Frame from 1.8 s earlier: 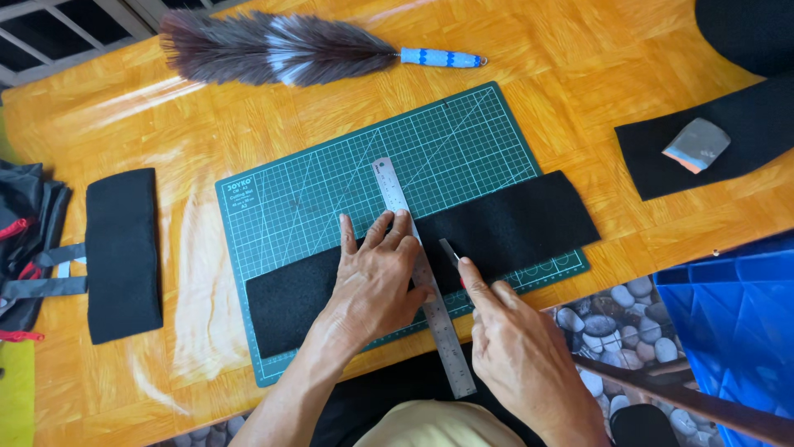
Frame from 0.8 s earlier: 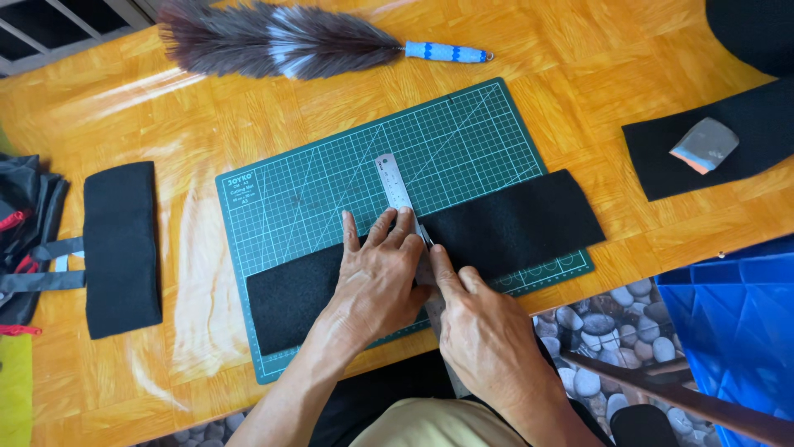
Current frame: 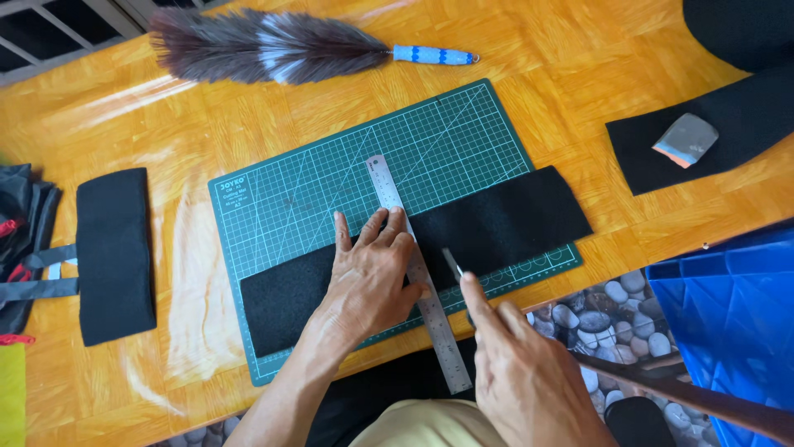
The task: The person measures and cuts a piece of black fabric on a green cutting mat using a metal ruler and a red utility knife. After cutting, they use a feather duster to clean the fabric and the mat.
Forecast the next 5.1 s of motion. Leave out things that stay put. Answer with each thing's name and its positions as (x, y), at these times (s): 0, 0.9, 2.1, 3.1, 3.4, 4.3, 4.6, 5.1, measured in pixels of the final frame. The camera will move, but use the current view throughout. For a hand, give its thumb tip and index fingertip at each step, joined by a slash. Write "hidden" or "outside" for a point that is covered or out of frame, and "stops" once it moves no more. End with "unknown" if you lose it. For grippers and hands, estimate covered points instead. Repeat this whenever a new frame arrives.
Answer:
red utility knife: (458, 272) (421, 248) (415, 225) (451, 298) (427, 229) (413, 230) (421, 245) (456, 240)
right hand: (478, 345)/(463, 274) (444, 312)/(429, 253) (430, 288)/(423, 229) (481, 371)/(456, 299) (445, 291)/(434, 231) (429, 291)/(421, 233) (441, 308)/(429, 252) (455, 277)/(463, 219)

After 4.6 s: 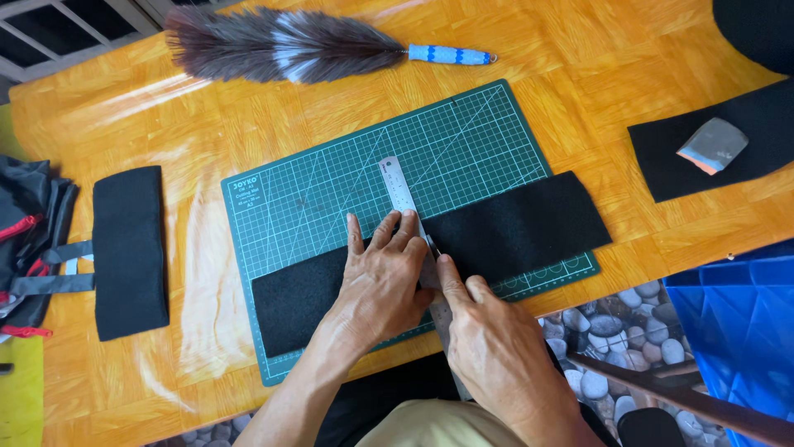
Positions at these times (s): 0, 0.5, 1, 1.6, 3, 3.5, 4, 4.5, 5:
red utility knife: (435, 250) (477, 247) (440, 229) (440, 274) (509, 207) (489, 210) (397, 248) stops
metal ruler: (429, 274) (432, 280) (431, 277) (430, 279) (436, 281) (430, 290) (422, 280) (414, 207) (431, 235)
long black fabric piece: (320, 294) (319, 296) (321, 293) (318, 295) (322, 294) (314, 303) (335, 293) (342, 287) (336, 276)
short black fabric piece: hidden hidden hidden hidden (531, 217) (500, 216) (473, 215) stops
left hand: (426, 300)/(417, 257) (431, 302)/(416, 260) (426, 299)/(418, 253) (428, 299)/(417, 254) (438, 300)/(421, 260) (438, 307)/(418, 257) (331, 341)/(284, 281) (331, 340)/(280, 271) (324, 328)/(267, 273)
right hand: (455, 315)/(444, 257) (470, 284)/(479, 225) (448, 288)/(441, 230) (465, 330)/(454, 268) (500, 240)/(513, 194) (490, 235)/(510, 186) (447, 361)/(463, 307) (463, 280)/(463, 238) (435, 171)/(441, 149)

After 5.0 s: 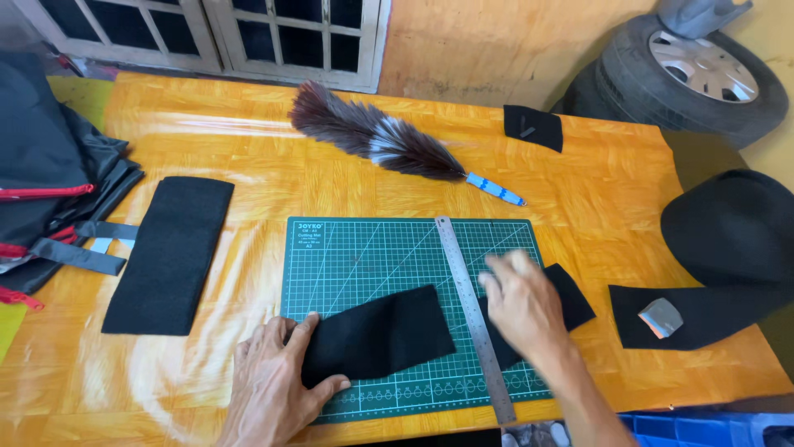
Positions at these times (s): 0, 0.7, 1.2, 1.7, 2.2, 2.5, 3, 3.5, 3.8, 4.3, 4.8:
feather duster: (393, 144) (390, 228) (411, 261) (386, 347) (489, 202) (382, 284) (435, 233) (361, 288) (367, 300) (440, 228) (360, 335)
long black fabric piece: (375, 337) (355, 322) (334, 312) (341, 286) (339, 285) (324, 291) (332, 284) (344, 254) (343, 258) (363, 301) (313, 269)
left hand: (348, 383)/(313, 315) (344, 351)/(297, 327) (325, 349)/(286, 328) (321, 344)/(280, 329) (296, 334)/(284, 339) (320, 357)/(332, 344) (321, 371)/(337, 336) (320, 372)/(338, 333) (320, 375)/(338, 334) (343, 312)/(344, 292) (319, 361)/(313, 324)
right hand: (484, 275)/(488, 259) (494, 288)/(469, 259) (510, 327)/(474, 290) (514, 357)/(474, 325) (542, 306)/(532, 264) (512, 352)/(476, 322) (512, 318)/(484, 280) (483, 310)/(448, 281) (479, 325)/(452, 291) (521, 325)/(513, 282) (497, 335)/(448, 314)

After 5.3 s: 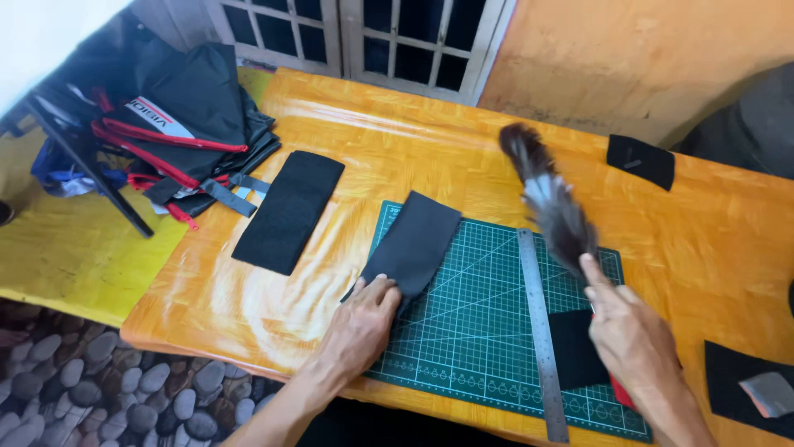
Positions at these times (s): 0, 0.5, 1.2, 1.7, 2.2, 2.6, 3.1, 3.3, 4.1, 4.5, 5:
feather duster: (550, 201) (436, 320) (472, 277) (572, 223) (469, 245) (413, 343) (473, 244) (488, 248) (505, 240) (487, 232) (487, 232)
long black fabric piece: (408, 251) (408, 262) (389, 286) (318, 247) (390, 281) (399, 271) (389, 278) (391, 278) (414, 289) (421, 321) (380, 289)
left hand: (383, 306)/(397, 289) (354, 306)/(350, 306) (360, 300)/(358, 306) (291, 293)/(289, 294) (353, 315)/(353, 308) (356, 308)/(354, 315) (357, 307)/(360, 293) (355, 309)/(355, 303) (352, 307)/(353, 293) (363, 319)/(373, 306) (338, 311)/(322, 280)
right hand: (587, 297)/(582, 256) (559, 367)/(522, 330) (565, 357)/(539, 315) (605, 332)/(597, 286) (559, 365)/(526, 320) (546, 377)/(509, 336) (543, 363)/(518, 317) (562, 363)/(533, 312) (533, 316)/(548, 277) (486, 275)/(474, 268) (446, 272)/(432, 251)

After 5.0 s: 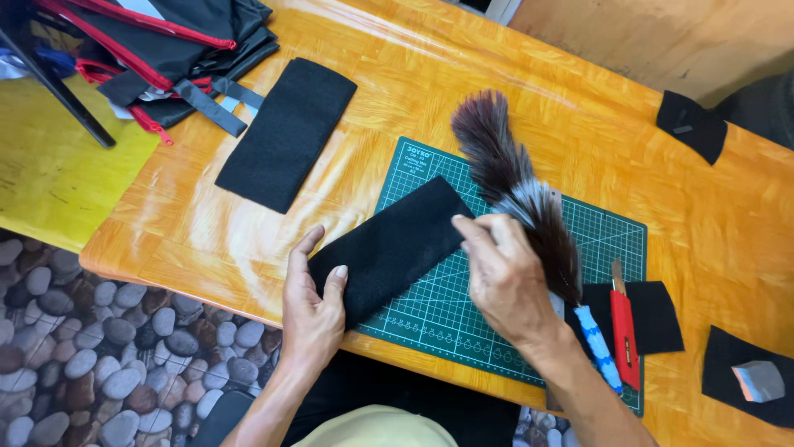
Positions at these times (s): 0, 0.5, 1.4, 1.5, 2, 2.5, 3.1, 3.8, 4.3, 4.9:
feather duster: (530, 209) (530, 209) (530, 209) (530, 209) (547, 197) (439, 288) (440, 263) (534, 205) (450, 278) (472, 248)
long black fabric piece: (391, 251) (392, 247) (406, 231) (408, 224) (416, 217) (417, 211) (416, 205) (407, 216) (432, 210) (446, 196)
left hand: (339, 270)/(322, 232) (349, 280)/(362, 249) (403, 281)/(411, 241) (405, 280)/(410, 238) (421, 267)/(406, 227) (413, 272)/(376, 219) (407, 274)/(378, 236) (413, 242)/(405, 208) (414, 268)/(404, 236) (400, 253)/(394, 227)
right hand: (470, 239)/(459, 214) (435, 227)/(430, 210) (468, 193)/(463, 189) (513, 205)/(512, 196) (593, 286)/(583, 242) (540, 329)/(508, 287) (529, 305)/(498, 260) (582, 302)/(562, 246) (541, 319)/(505, 268) (540, 298)/(518, 251)

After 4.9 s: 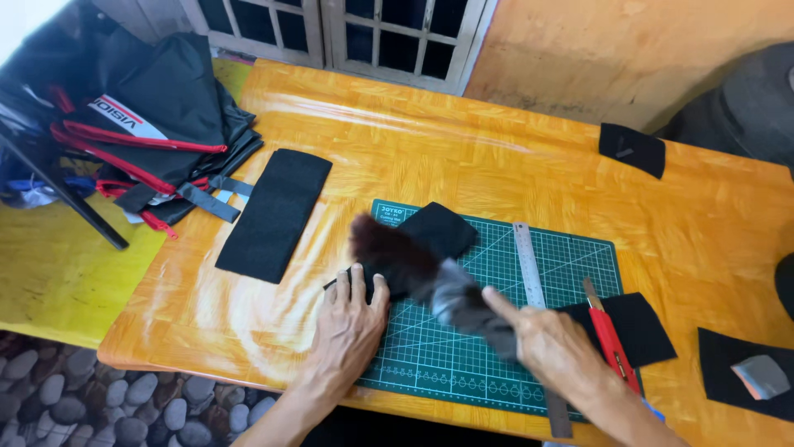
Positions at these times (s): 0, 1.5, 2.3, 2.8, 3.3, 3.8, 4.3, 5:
feather duster: (449, 288) (402, 198) (480, 284) (544, 258) (451, 326) (480, 267) (467, 282) (467, 282)
long black fabric piece: (419, 245) (390, 277) (337, 253) (298, 288) (266, 250) (353, 300) (382, 266) (339, 235)
left hand: (385, 302)/(377, 278) (352, 295)/(358, 281) (311, 288)/(311, 276) (262, 288)/(260, 274) (236, 277)/(232, 257) (314, 299)/(322, 280) (326, 313)/(330, 313) (290, 317)/(283, 296)
right hand: (520, 327)/(493, 285) (470, 246)/(431, 206) (558, 326)/(519, 280) (582, 350)/(541, 291) (539, 370)/(495, 317) (545, 345)/(517, 291) (498, 317)/(483, 298) (364, 198)/(360, 161)

